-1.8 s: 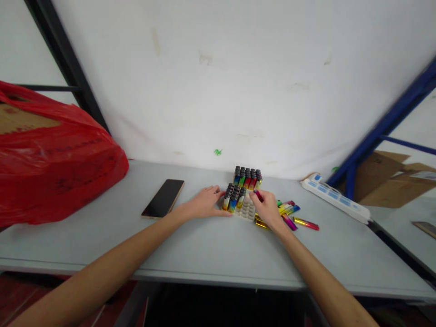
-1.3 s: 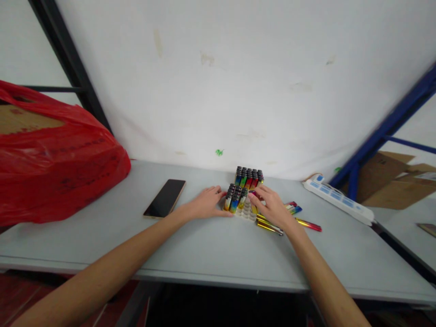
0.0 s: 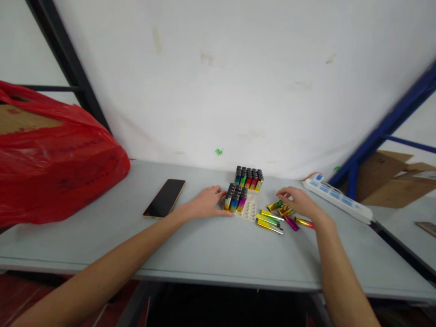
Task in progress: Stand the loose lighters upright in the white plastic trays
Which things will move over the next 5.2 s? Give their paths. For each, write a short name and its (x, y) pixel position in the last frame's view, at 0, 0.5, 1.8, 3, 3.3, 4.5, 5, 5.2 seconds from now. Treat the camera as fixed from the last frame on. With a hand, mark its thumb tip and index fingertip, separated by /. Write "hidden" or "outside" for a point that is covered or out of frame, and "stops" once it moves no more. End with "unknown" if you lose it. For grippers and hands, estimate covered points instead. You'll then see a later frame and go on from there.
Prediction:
silver and gold lighter: (285, 209) (285, 208) (271, 192) (261, 193) (264, 195) (239, 207) stops
green and gold lighter: (275, 205) (275, 205) (275, 205) hidden hidden (269, 202) (270, 194) (274, 191)
right hand: (278, 195)/(276, 197) (283, 207)/(283, 208) (270, 185)/(270, 190) (253, 192)/(260, 201) (256, 192)/(265, 204) (263, 193)/(261, 198) (271, 197)/(271, 194) (273, 188)/(273, 189)

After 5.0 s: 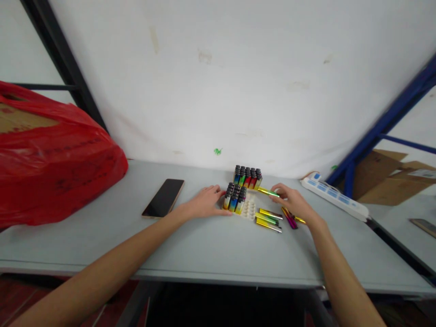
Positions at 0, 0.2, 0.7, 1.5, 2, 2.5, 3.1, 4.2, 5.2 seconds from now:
green and gold lighter: (268, 193) (272, 189) (264, 191) (262, 195) (256, 198) (248, 197) stops
green and gold lighter: (267, 219) (267, 219) (267, 219) (267, 219) (267, 219) (267, 219) (266, 218) (262, 191) (254, 199)
right hand: (269, 196)/(269, 192) (271, 187)/(271, 188) (255, 187)/(261, 198) (253, 192)/(262, 203) (251, 192)/(256, 201) (243, 200)/(250, 206) (266, 218)/(266, 216) (261, 181)/(262, 200) (254, 192)/(257, 195)

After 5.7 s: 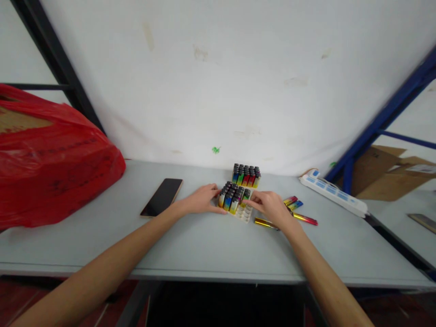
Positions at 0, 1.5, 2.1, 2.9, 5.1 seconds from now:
silver and gold lighter: hidden hidden (261, 192) (253, 203) (243, 202)

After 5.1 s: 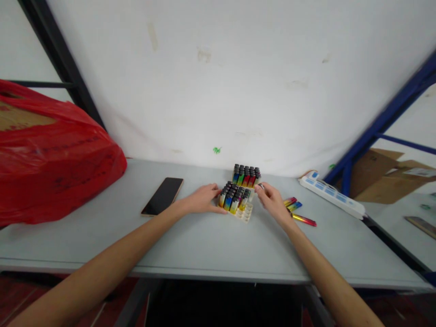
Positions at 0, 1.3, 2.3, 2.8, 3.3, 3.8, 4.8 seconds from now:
red and gold lighter: (305, 220) (305, 220) (284, 215) (275, 214) (275, 192) (263, 189) (255, 200)
magenta and gold lighter: (289, 216) (289, 216) (271, 210) (262, 214) stops

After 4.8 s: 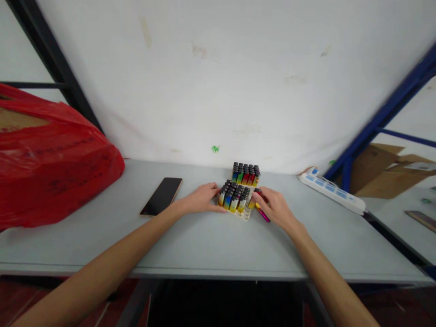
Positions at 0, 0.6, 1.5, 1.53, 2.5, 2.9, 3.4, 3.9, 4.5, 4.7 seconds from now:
red and gold lighter: (255, 198) (242, 206) stops
red and gold lighter: (262, 198) (262, 198) (267, 198) (268, 197) (264, 193) (263, 192) (257, 195) (253, 196) stops
blue and gold lighter: (268, 202) (268, 202) (268, 202) (268, 202) hidden hidden hidden hidden (268, 203) (271, 193)
right hand: (253, 195)/(258, 205) (238, 209)/(250, 215) (265, 198)/(266, 199) (266, 196)/(266, 197) unknown

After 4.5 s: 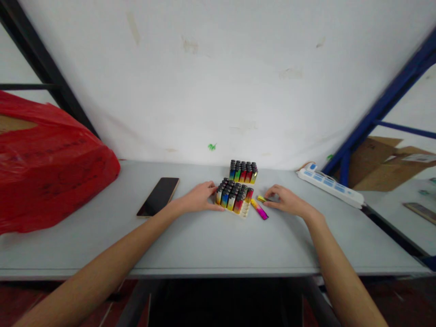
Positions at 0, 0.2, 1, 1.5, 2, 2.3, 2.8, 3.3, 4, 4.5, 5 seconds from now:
blue and gold lighter: (266, 200) (269, 190) (273, 185) (267, 185) (253, 195) (250, 197) stops
magenta and gold lighter: (260, 210) (260, 210) (260, 210) (260, 210) (260, 210) (260, 210) (260, 209) (266, 192) (267, 186) (269, 190) (263, 190)
right hand: (264, 201)/(266, 199) (265, 191)/(265, 190) (262, 180)/(268, 193) (260, 182)/(261, 192) (249, 192)/(257, 201) (246, 197)/(256, 204) (251, 196)/(260, 204) (262, 194)/(260, 192) (266, 180)/(260, 185) (259, 187)/(267, 199) (257, 189)/(261, 197)

